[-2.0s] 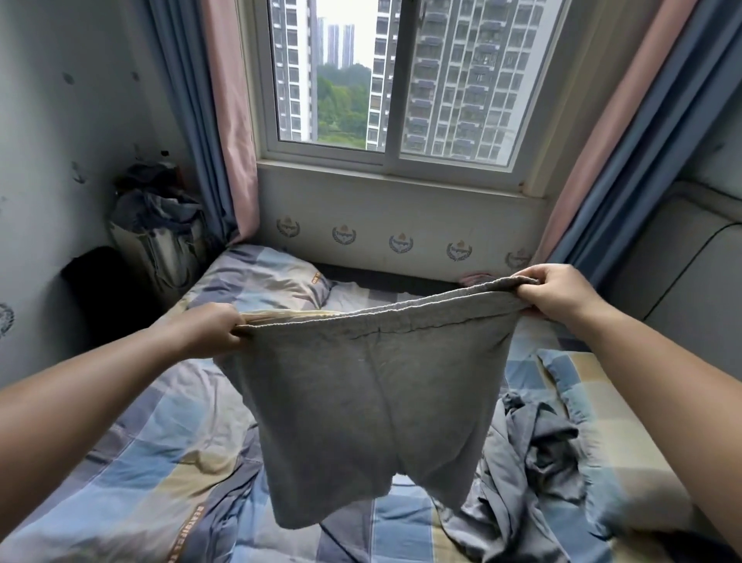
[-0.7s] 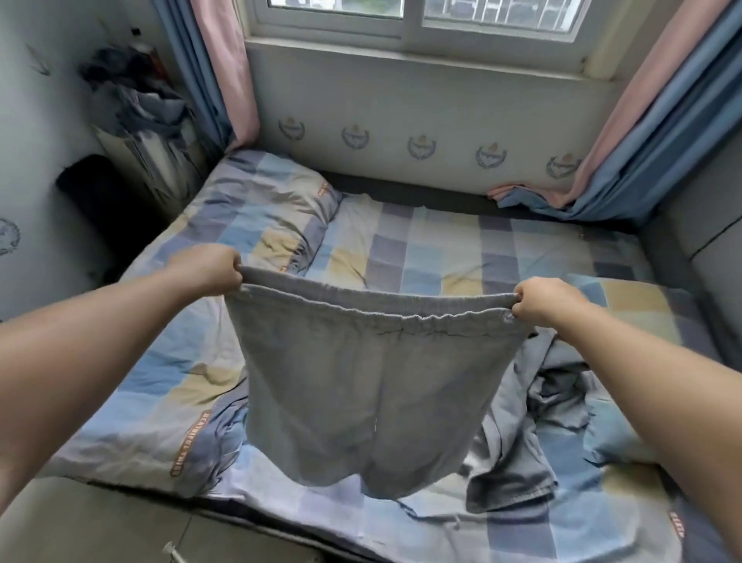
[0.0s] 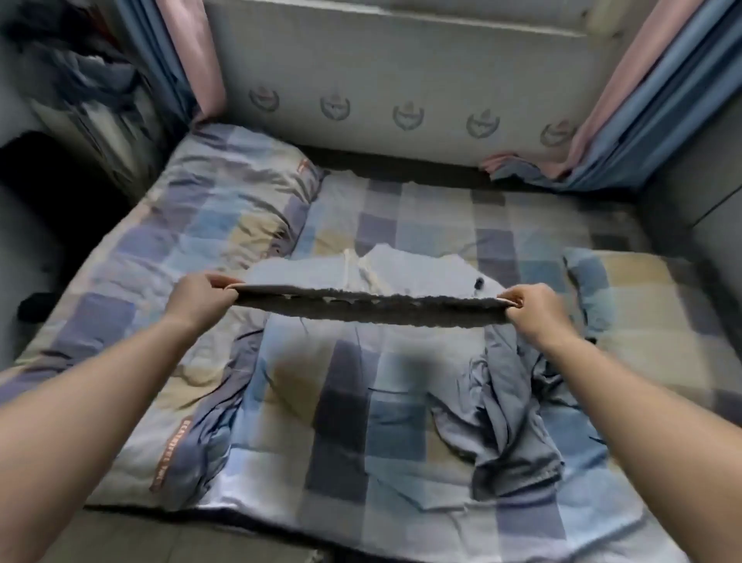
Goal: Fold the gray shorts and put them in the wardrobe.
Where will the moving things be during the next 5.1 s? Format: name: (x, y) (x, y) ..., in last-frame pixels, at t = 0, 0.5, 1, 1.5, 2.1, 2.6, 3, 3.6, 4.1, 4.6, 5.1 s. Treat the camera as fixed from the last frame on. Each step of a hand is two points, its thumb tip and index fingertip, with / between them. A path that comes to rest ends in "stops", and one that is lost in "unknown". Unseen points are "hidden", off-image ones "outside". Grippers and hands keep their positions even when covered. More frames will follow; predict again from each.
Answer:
light gray drawstring shorts: (371, 284) (357, 396) (351, 422) (353, 402) (319, 378) (360, 413) (382, 409) (407, 413) (412, 415) (410, 421) (401, 470)
left hand: (229, 295)/(244, 285) (257, 477)/(276, 468) (268, 529)/(272, 520) (260, 479)/(256, 463) (278, 477)/(265, 442) (324, 465)/(331, 449) (393, 459)/(396, 434) (443, 493)/(448, 466) (403, 505)/(403, 471) (370, 501)/(362, 497) outside
right hand: (512, 311)/(496, 299) (434, 487)/(427, 480) (421, 535)/(429, 534) (308, 420)/(307, 412) (254, 414)/(265, 381) (297, 379)/(302, 368) (386, 358)/(382, 349) (452, 383)/(452, 364) (446, 478)/(462, 460) (433, 515)/(433, 517) outside

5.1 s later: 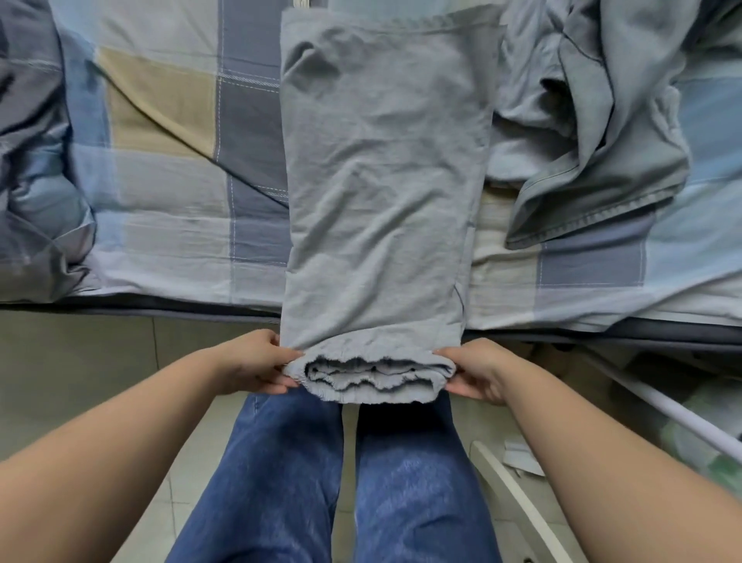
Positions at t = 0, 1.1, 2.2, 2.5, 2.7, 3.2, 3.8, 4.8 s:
light gray drawstring shorts: (380, 203) (389, 106) (377, 238) (377, 234) (375, 237) (379, 231) (383, 226) hidden
left hand: (310, 355)/(305, 357) (298, 10)/(303, 12) (295, 312)/(280, 314) (328, 229)/(325, 223) (377, 172)/(375, 158) (297, 198)/(285, 193) (325, 199)/(320, 208) unknown
right hand: (428, 357)/(429, 362) (503, 27)/(487, 20) (455, 307)/(466, 308) (430, 208)/(428, 205) (397, 148)/(390, 142) (472, 212)/(474, 213) (449, 213)/(449, 215) unknown

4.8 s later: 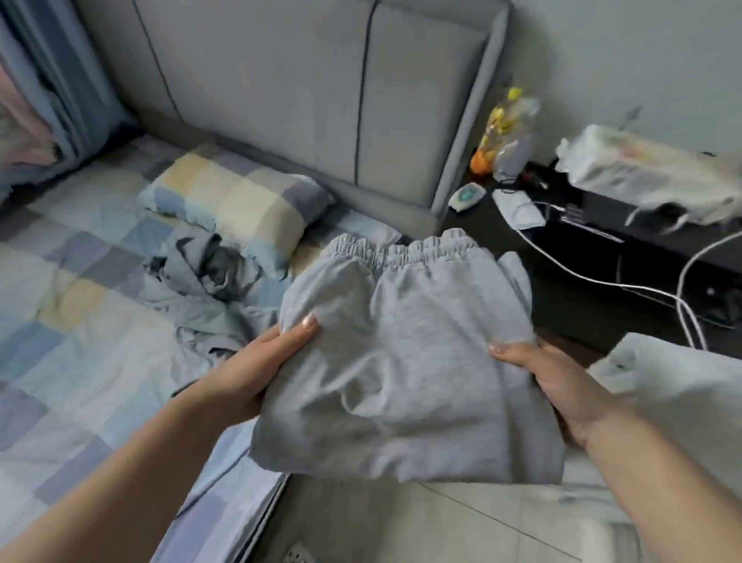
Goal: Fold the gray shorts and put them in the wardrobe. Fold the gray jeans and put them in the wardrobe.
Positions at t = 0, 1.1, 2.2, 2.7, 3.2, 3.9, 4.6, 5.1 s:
light gray drawstring shorts: (406, 366) outside outside outside outside outside outside hidden
left hand: (319, 324)/(336, 334) outside outside outside outside outside outside outside
right hand: (488, 363)/(468, 357) outside outside unknown

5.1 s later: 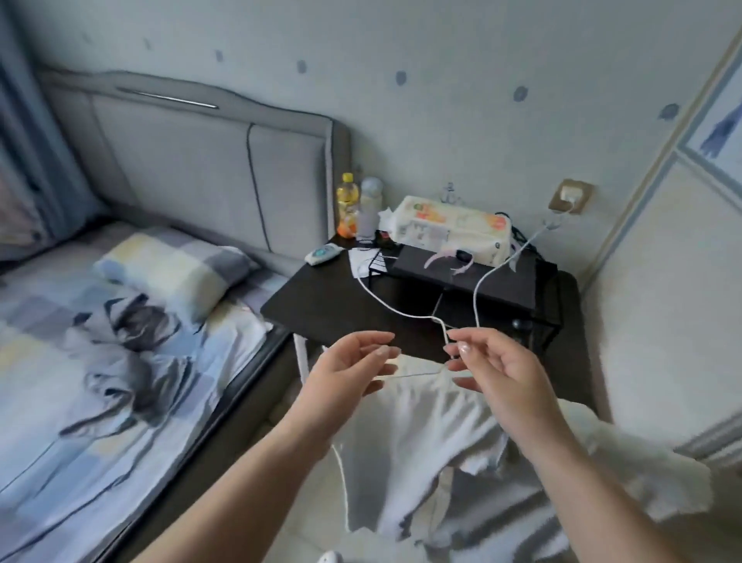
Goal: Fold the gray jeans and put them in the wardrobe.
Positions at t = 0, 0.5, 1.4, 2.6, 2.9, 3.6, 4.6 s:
gray jeans: (128, 366) (128, 366) (128, 366) (115, 360) (107, 352) outside outside
left hand: (385, 351)/(397, 341) (27, 438)/(40, 424) outside (109, 357)/(108, 346) (102, 341)/(95, 334) outside outside
right hand: (461, 346)/(446, 337) (144, 385)/(117, 387) (33, 295)/(17, 294) (121, 352)/(119, 352) (108, 330)/(103, 330) outside outside

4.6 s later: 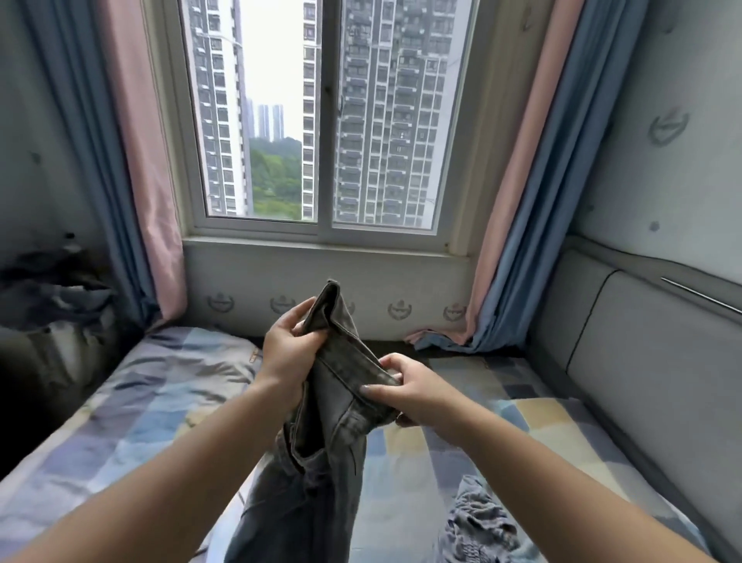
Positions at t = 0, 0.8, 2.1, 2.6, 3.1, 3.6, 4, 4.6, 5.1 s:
gray jeans: (313, 464) (336, 477) (540, 245) (416, 405) outside outside outside outside outside
left hand: (328, 330)/(324, 298) (194, 359)/(203, 363) (425, 29)/(426, 12) (130, 423)/(134, 403) outside outside outside outside outside
right hand: (359, 389)/(366, 379) (452, 291)/(437, 293) (735, 24)/(708, 20) (382, 188)/(368, 187) (147, 382)/(149, 380) outside outside outside outside

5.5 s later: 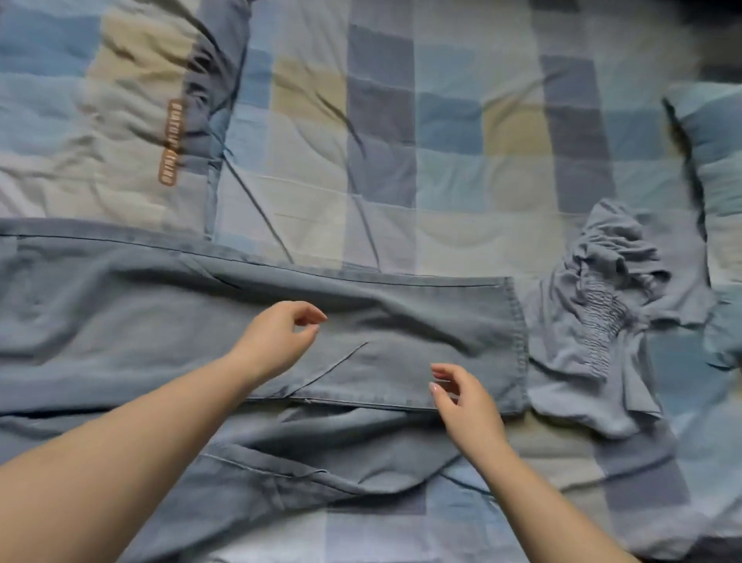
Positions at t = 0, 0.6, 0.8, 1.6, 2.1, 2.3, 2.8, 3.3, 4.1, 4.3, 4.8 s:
gray jeans: (232, 395) (333, 376) (337, 375) (261, 351) (263, 378) (247, 384) (280, 345) (289, 374) (298, 379) (252, 382) (252, 382)
left hand: (315, 326)/(326, 322) (485, 299)/(486, 275) (489, 283)/(488, 280) (476, 435)/(477, 410) (519, 443)/(522, 435) (547, 462)/(548, 454) (549, 378)/(543, 379) (486, 422)/(486, 391) (464, 428)/(466, 412) (391, 484)/(400, 477) outside
right hand: (432, 388)/(429, 369) (514, 394)/(515, 398) (525, 393)/(526, 404) (485, 429)/(487, 423) (523, 469)/(536, 404) (515, 456)/(516, 413) (549, 475)/(539, 479) (555, 512)/(551, 501) (557, 534)/(568, 526) outside outside

